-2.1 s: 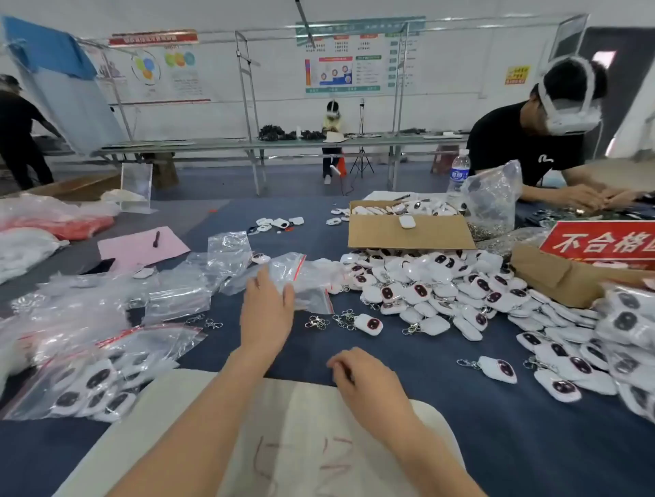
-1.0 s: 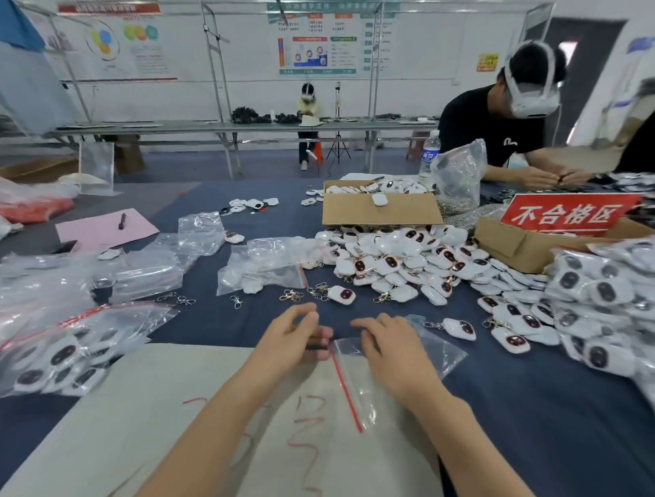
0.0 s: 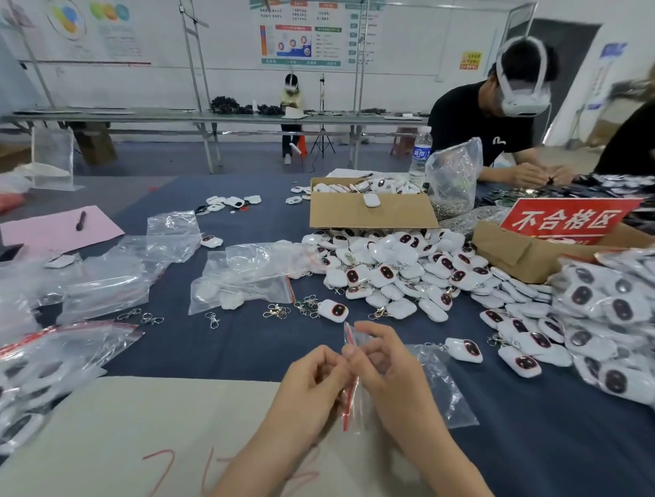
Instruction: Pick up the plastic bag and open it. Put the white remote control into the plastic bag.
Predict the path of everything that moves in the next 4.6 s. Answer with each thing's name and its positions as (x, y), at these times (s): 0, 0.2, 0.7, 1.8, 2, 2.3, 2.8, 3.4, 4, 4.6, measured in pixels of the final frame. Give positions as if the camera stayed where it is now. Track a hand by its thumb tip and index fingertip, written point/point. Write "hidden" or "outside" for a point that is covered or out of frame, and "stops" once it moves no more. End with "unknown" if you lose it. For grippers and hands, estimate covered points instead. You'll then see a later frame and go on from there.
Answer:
left hand: (358, 354)/(349, 381) (348, 352)/(349, 371) (366, 382)/(366, 361) (332, 318)/(333, 309) (321, 314)/(328, 308) (326, 319)/(330, 315) (334, 318)/(340, 311) (340, 331)/(341, 308) (332, 334)/(333, 318) (319, 315)/(322, 300)
right hand: (342, 349)/(350, 333) (361, 341)/(357, 326) (359, 355)/(349, 341) (350, 306)/(339, 301) (334, 321)/(325, 314) (335, 322)/(327, 318) (341, 320)/(333, 323) (342, 320)/(335, 325) (333, 330)/(330, 314) (347, 316)/(343, 313)

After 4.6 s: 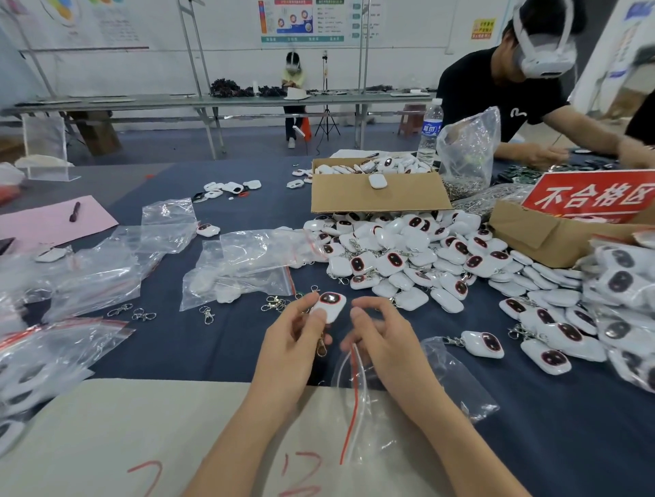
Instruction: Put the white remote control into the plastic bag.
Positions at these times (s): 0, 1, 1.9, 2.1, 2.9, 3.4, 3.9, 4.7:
clear zip bag with red seal: (411, 400) (445, 390) (449, 387) (451, 389) (437, 392) stops
white keychain remote: (327, 306) (373, 362) (395, 372) (412, 388) stops
white keychain remote: (482, 344) (482, 344) (482, 344) (482, 344) (425, 321) (380, 302) (332, 318) (338, 323)
left hand: (320, 309)/(323, 292) (363, 346)/(369, 337) (371, 351)/(382, 361) (377, 346)/(392, 355) (321, 321)/(338, 367) (311, 308)/(338, 312) (318, 319)/(326, 309) (334, 317)/(343, 317)
right hand: (351, 309)/(347, 306) (391, 298)/(382, 311) (387, 299)/(376, 306) (393, 305)/(378, 304) (453, 329)/(469, 310) (366, 319)/(366, 255) (332, 336)/(317, 278) (341, 313)/(337, 305)

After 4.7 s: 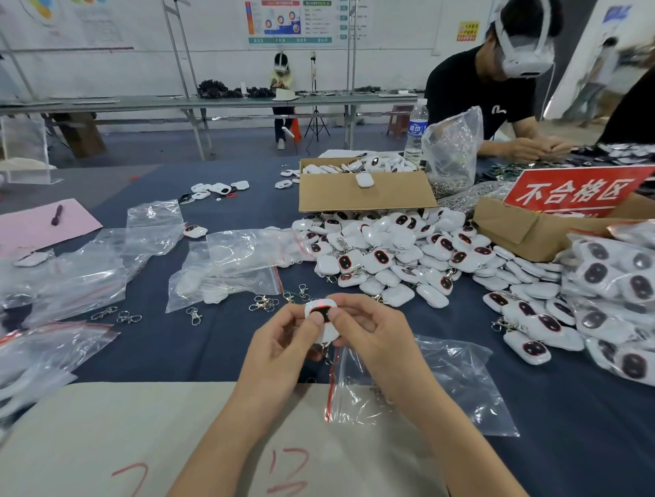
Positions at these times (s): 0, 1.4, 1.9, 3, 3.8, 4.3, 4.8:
clear zip bag with red seal: (418, 385) (418, 385) (418, 385) (439, 381) (426, 378) stops
white keychain remote: (322, 319) (309, 329) (316, 312) (396, 368) stops
white keychain remote: (397, 295) (397, 295) (397, 295) (397, 295) (391, 302) (313, 302) (310, 310)
left hand: (320, 314)/(329, 314) (315, 340)/(322, 321) (311, 314)/(320, 298) (368, 359)/(374, 329) (320, 321)/(332, 309) (308, 305)/(311, 297) (306, 304)/(312, 291)
right hand: (327, 310)/(322, 301) (317, 340)/(315, 324) (342, 312)/(329, 299) (372, 323)/(354, 307) (379, 303)/(398, 272) (325, 302)/(305, 291) (316, 304)/(307, 302)

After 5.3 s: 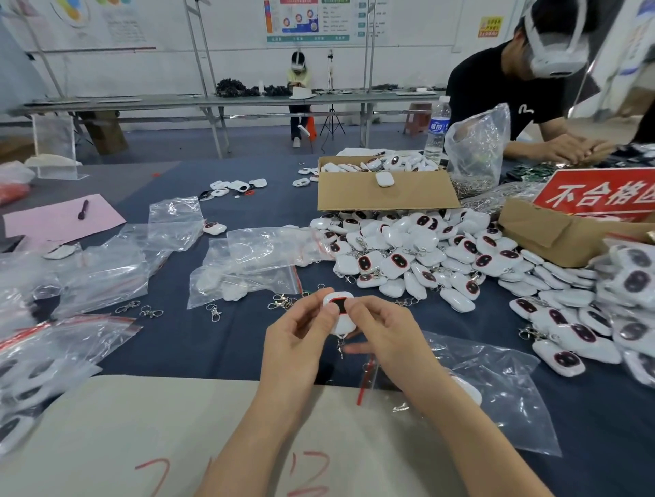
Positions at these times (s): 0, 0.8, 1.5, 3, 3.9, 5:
white keychain remote: (340, 313) (341, 307) (321, 321) (367, 337) (416, 348) (444, 353)
left hand: (333, 307)/(336, 291) (342, 317)/(346, 294) (328, 326)/(323, 324) (355, 329)/(357, 313) (369, 335)/(373, 305) (324, 317)/(345, 308)
right hand: (346, 301)/(334, 308) (350, 302)/(336, 301) (335, 323)/(334, 301) (404, 311)/(391, 307) (390, 324)/(378, 302) (409, 287)/(423, 277)

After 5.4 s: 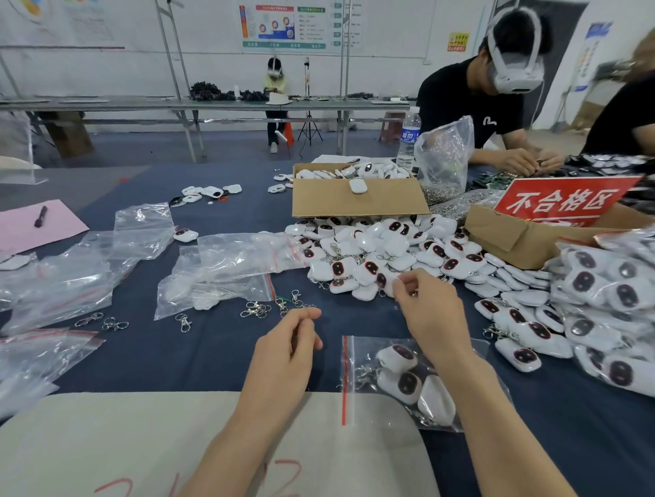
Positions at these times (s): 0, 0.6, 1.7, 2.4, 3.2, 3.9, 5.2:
white keychain remote: (395, 287) (318, 313) (325, 316) (323, 326) (335, 325) (329, 350) (393, 401)
left hand: (306, 322)/(322, 314) (314, 313)/(328, 305) (331, 327)/(337, 307) (313, 329)/(330, 315) (317, 336)/(325, 328) (311, 338)/(327, 327) (331, 332)/(341, 326)
right hand: (399, 276)/(397, 281) (324, 315)/(316, 312) (334, 309)/(325, 319) (323, 332)/(315, 312) (331, 331)/(328, 302) (358, 329)/(352, 316) (369, 321)/(362, 332)

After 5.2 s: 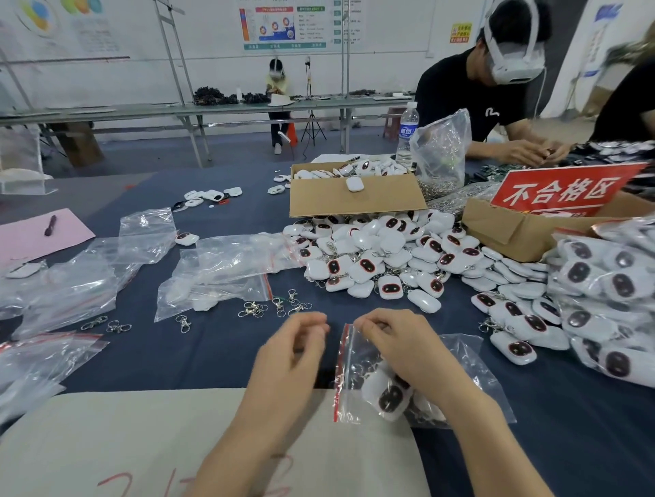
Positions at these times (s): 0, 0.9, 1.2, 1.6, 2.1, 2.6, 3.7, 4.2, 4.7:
white keychain remote: (361, 289) (336, 315) (337, 320) (336, 319) (342, 313) (342, 313) (335, 305) (318, 341) (358, 352)
left hand: (323, 328)/(332, 322) (330, 309)/(336, 293) (330, 311)/(340, 307) (331, 311)/(341, 305) (342, 323)/(347, 302) (342, 322)/(346, 302) (335, 317)/(339, 290) (312, 333)/(325, 325) (346, 337)/(353, 335)
right hand: (361, 317)/(355, 328) (343, 310)/(336, 303) (342, 314)/(337, 303) (341, 312)/(336, 300) (348, 307)/(343, 298) (348, 308)/(344, 298) (339, 313)/(340, 295) (362, 317)/(357, 314) (350, 326)/(347, 324)

